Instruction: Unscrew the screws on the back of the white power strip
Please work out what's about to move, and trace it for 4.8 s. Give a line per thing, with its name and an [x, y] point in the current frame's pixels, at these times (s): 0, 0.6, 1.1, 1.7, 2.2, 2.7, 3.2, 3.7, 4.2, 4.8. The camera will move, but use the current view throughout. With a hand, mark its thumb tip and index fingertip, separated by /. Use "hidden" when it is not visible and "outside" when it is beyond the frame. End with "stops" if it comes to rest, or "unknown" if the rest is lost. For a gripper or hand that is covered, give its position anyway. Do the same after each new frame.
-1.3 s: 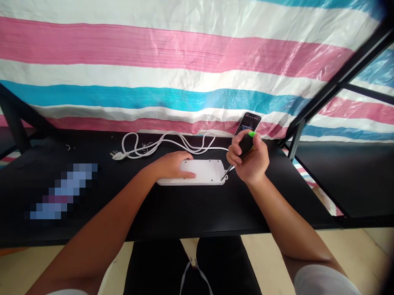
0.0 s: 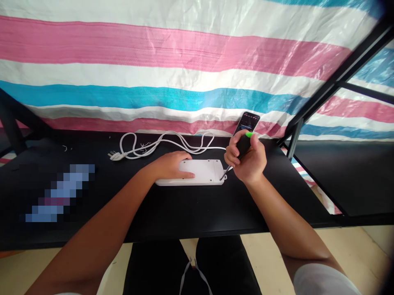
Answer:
green and black screwdriver: [239, 151] [241, 149] [246, 145] [241, 149] [224, 161] [228, 162] [233, 166] [229, 161] [228, 159] [223, 162]
right hand: [255, 130]/[238, 143] [252, 128]/[239, 141] [263, 122]/[249, 134] [263, 127]/[242, 140] [232, 149]/[225, 151] [237, 145]/[228, 155] [242, 138]/[227, 163] [241, 136]/[221, 154] [240, 137]/[223, 148] [232, 145]/[222, 150]

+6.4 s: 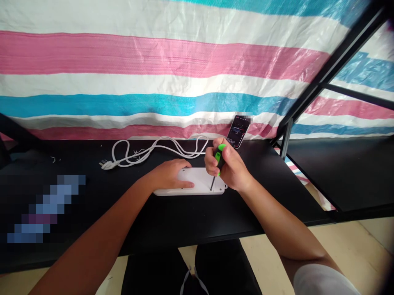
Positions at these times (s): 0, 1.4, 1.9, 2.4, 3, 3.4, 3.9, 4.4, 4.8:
right hand: [227, 143]/[217, 151] [225, 145]/[212, 159] [227, 142]/[210, 158] [229, 143]/[211, 156] [228, 143]/[216, 152] [224, 146]/[216, 153] [229, 134]/[217, 159] [233, 136]/[216, 156] [232, 139]/[217, 153]

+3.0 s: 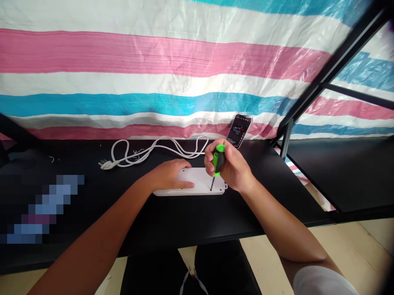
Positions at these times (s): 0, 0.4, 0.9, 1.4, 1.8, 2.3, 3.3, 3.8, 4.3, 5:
green and black screwdriver: [218, 163] [220, 161] [223, 162] [222, 163] [223, 160] [233, 155] [266, 144] [246, 149] [230, 152] [247, 155]
white power strip: [190, 181] [189, 181] [190, 181] [190, 181] [190, 181] [190, 181] [190, 181] [189, 182] [192, 189] [194, 192]
left hand: [193, 186]/[192, 168] [193, 186]/[192, 168] [193, 186]/[192, 168] [193, 186]/[192, 168] [193, 186]/[192, 168] [194, 186]/[192, 170] [193, 186]/[192, 170] [194, 187]/[192, 171] [198, 195]/[197, 178] [199, 198]/[199, 180]
right hand: [228, 143]/[216, 152] [225, 146]/[216, 153] [230, 133]/[217, 159] [234, 136]/[216, 156] [233, 139]/[218, 153] [246, 126]/[231, 148] [302, 120]/[275, 137] [268, 124]/[250, 140] [240, 130]/[226, 146] [253, 138]/[244, 147]

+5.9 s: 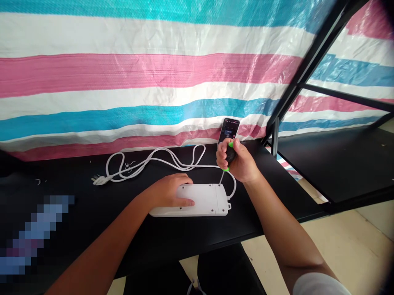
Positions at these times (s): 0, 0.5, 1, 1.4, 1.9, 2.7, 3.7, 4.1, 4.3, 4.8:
right hand: [236, 138]/[229, 154] [237, 136]/[227, 152] [234, 147]/[221, 157] [235, 147]/[227, 155] [235, 146]/[224, 156] [237, 145]/[228, 152] [235, 146]/[223, 155] [234, 144]/[222, 155] [231, 144]/[220, 155] [231, 143]/[218, 158]

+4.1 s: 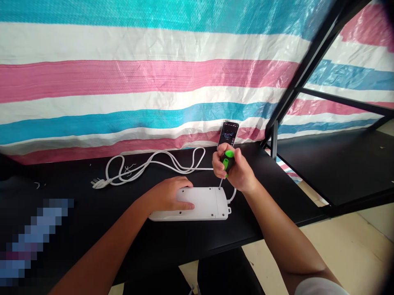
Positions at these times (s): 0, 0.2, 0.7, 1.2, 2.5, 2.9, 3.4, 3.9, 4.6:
green and black screwdriver: [227, 164] [225, 164] [223, 165] [222, 163] [220, 162] [225, 161] [224, 162] [224, 161] [236, 160]
right hand: [233, 148]/[221, 159] [231, 148]/[220, 159] [230, 147]/[218, 161] [226, 151]/[219, 159] [224, 151]/[220, 155] [227, 152]/[225, 153] [225, 151]/[224, 153] [232, 147]/[221, 155] [247, 141]/[238, 150]

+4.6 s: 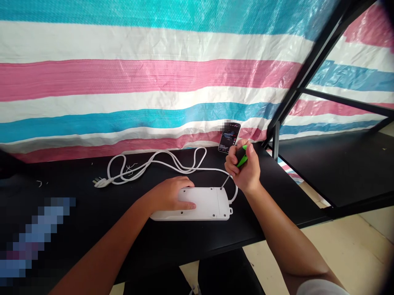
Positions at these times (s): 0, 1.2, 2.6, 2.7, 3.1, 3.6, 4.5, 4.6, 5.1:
green and black screwdriver: [239, 160] [239, 163] [231, 163] [231, 163] [238, 161] [242, 160] [233, 167] [230, 165] [222, 164]
right hand: [250, 141]/[241, 151] [249, 145]/[240, 155] [245, 146]/[228, 156] [244, 147]/[229, 156] [254, 138]/[236, 158] [260, 134]/[241, 155] [250, 146]/[232, 165] [245, 145]/[229, 162] [230, 150]/[226, 150]

